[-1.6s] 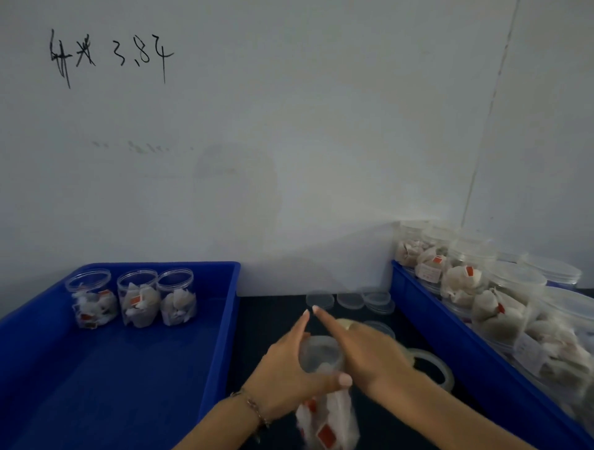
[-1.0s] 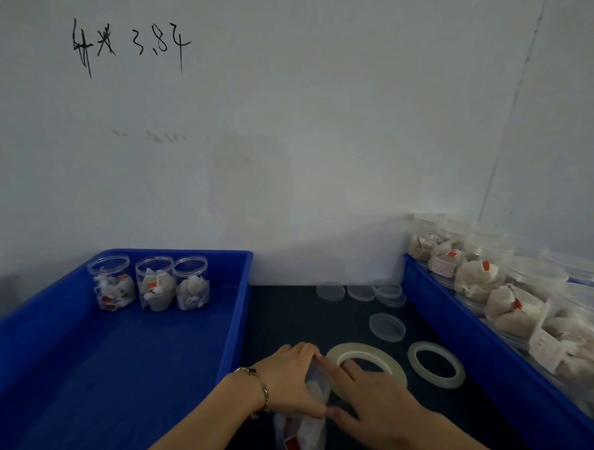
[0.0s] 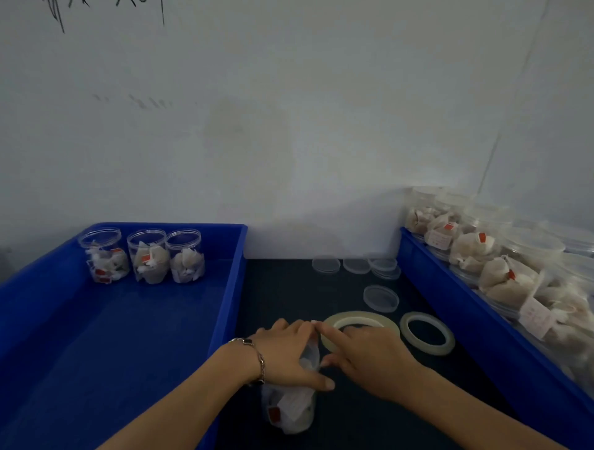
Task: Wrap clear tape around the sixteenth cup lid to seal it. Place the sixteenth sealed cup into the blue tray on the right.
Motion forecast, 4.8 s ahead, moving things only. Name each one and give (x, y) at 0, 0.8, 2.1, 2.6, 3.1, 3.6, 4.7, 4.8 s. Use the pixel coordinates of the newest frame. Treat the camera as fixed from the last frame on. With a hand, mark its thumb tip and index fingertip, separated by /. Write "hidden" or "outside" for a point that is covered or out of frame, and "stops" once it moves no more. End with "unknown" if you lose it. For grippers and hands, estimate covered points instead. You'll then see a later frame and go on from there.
clear plastic cup of tea bags: (291, 390) (292, 391) (289, 358) (288, 365) (282, 367) (300, 361) outside outside
yellowish roll of clear tape: (360, 329) hidden (357, 333) (356, 338) (343, 339) (475, 339) stops
left hand: (327, 385)/(319, 335) (329, 367)/(308, 338) (316, 351)/(302, 318) (313, 350)/(295, 336) (320, 327)/(294, 308) (332, 364)/(311, 312) outside outside
right hand: (323, 361)/(309, 315) (323, 358)/(326, 359) (318, 345)/(319, 306) (331, 351)/(337, 332) (333, 363)/(326, 335) (303, 366)/(323, 301) outside outside

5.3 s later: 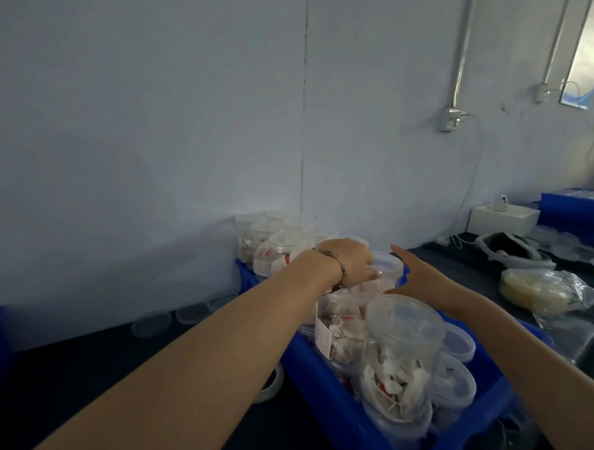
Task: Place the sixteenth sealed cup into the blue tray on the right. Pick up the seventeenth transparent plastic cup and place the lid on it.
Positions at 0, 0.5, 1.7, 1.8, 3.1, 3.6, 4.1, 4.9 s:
round clear plastic lid: (214, 349) (214, 349) (214, 349) (214, 349) (214, 349) (214, 349) (214, 349) (163, 361)
left hand: (380, 267)/(365, 269) (209, 302)/(209, 296) outside outside outside unknown
right hand: (375, 293)/(386, 247) (300, 241)/(296, 228) outside outside outside unknown

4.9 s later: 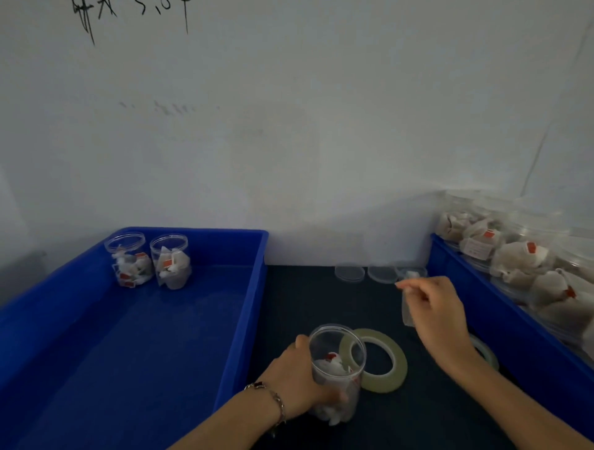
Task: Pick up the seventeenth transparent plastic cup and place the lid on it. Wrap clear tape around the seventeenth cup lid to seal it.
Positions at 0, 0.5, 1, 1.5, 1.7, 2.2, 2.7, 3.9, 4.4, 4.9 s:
clear plastic cup of tea bags: (336, 374) (330, 387) (331, 393) (322, 402) (328, 392) (319, 386) (307, 367) (303, 380) stops
yellowish roll of clear tape: (373, 360) (373, 360) (373, 360) (373, 360) (373, 360) (373, 360) (369, 363) (379, 406) (408, 402) (391, 384)
round clear plastic lid: (408, 306) (354, 346) (353, 337) (342, 353) (351, 354) (336, 351) (308, 335) (304, 344) stops
left hand: (352, 397)/(321, 342) (357, 390)/(335, 338) (355, 363)/(353, 342) (370, 401)/(356, 348) (373, 415)/(329, 301) (358, 407)/(318, 288) (326, 381)/(296, 294) (348, 366)/(359, 362) (332, 355)/(336, 354) (298, 382)/(296, 388)
right hand: (401, 290)/(395, 285) (351, 332)/(345, 318) (345, 327)/(329, 308) (327, 357)/(317, 313) (337, 338)/(335, 304) (326, 382)/(304, 306) (369, 376)/(365, 332) (376, 421)/(385, 430) (384, 405)/(404, 331) (372, 390)/(375, 331)

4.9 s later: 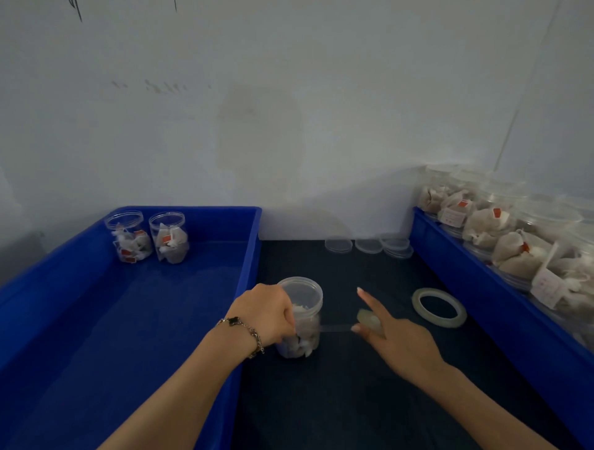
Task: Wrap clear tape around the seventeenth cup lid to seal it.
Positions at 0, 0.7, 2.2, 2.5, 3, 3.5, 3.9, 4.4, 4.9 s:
clear plastic cup of tea bags: (299, 319) (299, 319) (295, 316) (316, 324) (320, 326) (297, 312) (309, 307) (297, 303) (310, 298)
yellowish roll of clear tape: (371, 322) (357, 308) (354, 298) (362, 272) (360, 297) (356, 326) (370, 328) (360, 282) (379, 278)
round clear plastic lid: (299, 293) (299, 293) (299, 278) (310, 272) (315, 268) (310, 260) (318, 263) (306, 259) (323, 250)
left hand: (293, 326)/(292, 331) (287, 317)/(278, 313) (321, 304)/(296, 285) (316, 302)/(307, 273) (314, 298)/(319, 271) (284, 243)/(317, 260) (302, 259)/(294, 249) (330, 298)/(286, 240) (341, 286)/(309, 250)
right hand: (356, 328)/(359, 284) (339, 310)/(352, 266) (336, 301)/(347, 257) (346, 282)/(354, 229) (335, 272)/(332, 230) (337, 267)/(312, 259) (332, 273)/(327, 259) (337, 298)/(361, 229) (367, 289)/(374, 239)

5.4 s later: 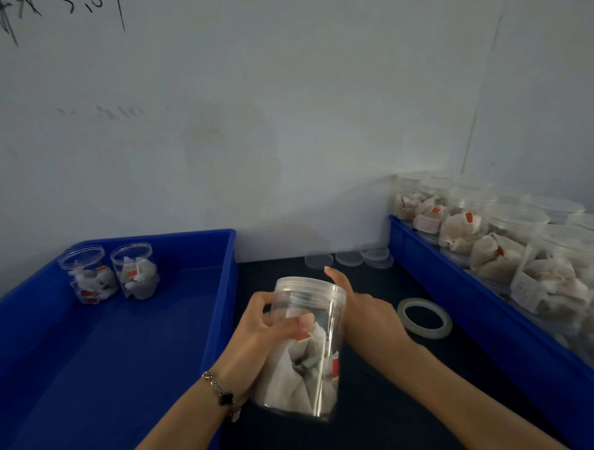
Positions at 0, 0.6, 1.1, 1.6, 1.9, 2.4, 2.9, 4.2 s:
clear plastic cup of tea bags: (302, 349) (294, 350) (293, 358) (297, 359) (297, 363) (298, 341) (281, 356) (294, 400)
yellowish roll of clear tape: hidden hidden (386, 337) (360, 304) (361, 317) (362, 344) (339, 327) (357, 339)
round clear plastic lid: (311, 289) (297, 298) (297, 295) (298, 294) (302, 298) (302, 280) (275, 300) (306, 370)
left hand: (315, 336)/(293, 299) (330, 334)/(286, 284) (309, 317)/(302, 306) (303, 329)/(306, 303) (284, 346)/(316, 319) (278, 279)/(280, 262) (289, 321)/(265, 267) (326, 392)/(315, 348)
right hand: (331, 314)/(329, 259) (313, 321)/(323, 288) (371, 332)/(344, 278) (355, 304)/(341, 283) (330, 305)/(311, 278) (328, 282)/(310, 273) (307, 345)/(305, 258) (324, 384)/(324, 375)

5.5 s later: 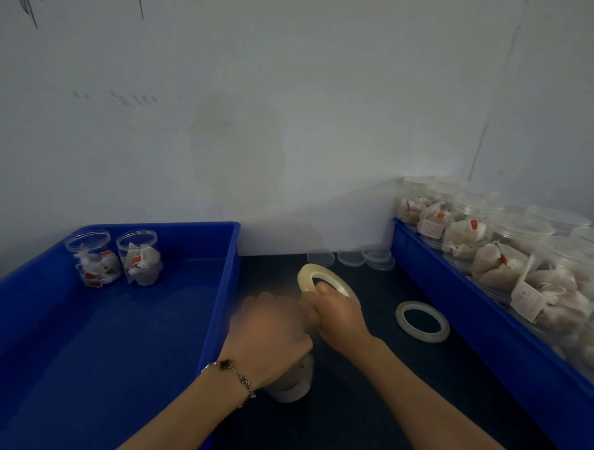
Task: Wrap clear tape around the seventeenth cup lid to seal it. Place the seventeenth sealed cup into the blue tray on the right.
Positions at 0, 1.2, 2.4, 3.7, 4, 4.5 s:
clear plastic cup of tea bags: (291, 366) (290, 374) outside outside outside hidden
yellowish roll of clear tape: (328, 289) (332, 343) stops
round clear plastic lid: hidden (289, 352) outside outside outside hidden
clear plastic cup of tea bags: hidden outside outside (385, 410) (373, 397) outside
left hand: (313, 327)/(304, 299) (300, 400)/(289, 307) outside (413, 378)/(401, 362) (379, 349)/(360, 335) outside
right hand: (301, 304)/(307, 317) (292, 390)/(294, 324) outside (428, 446)/(411, 447) outside/(380, 400) outside

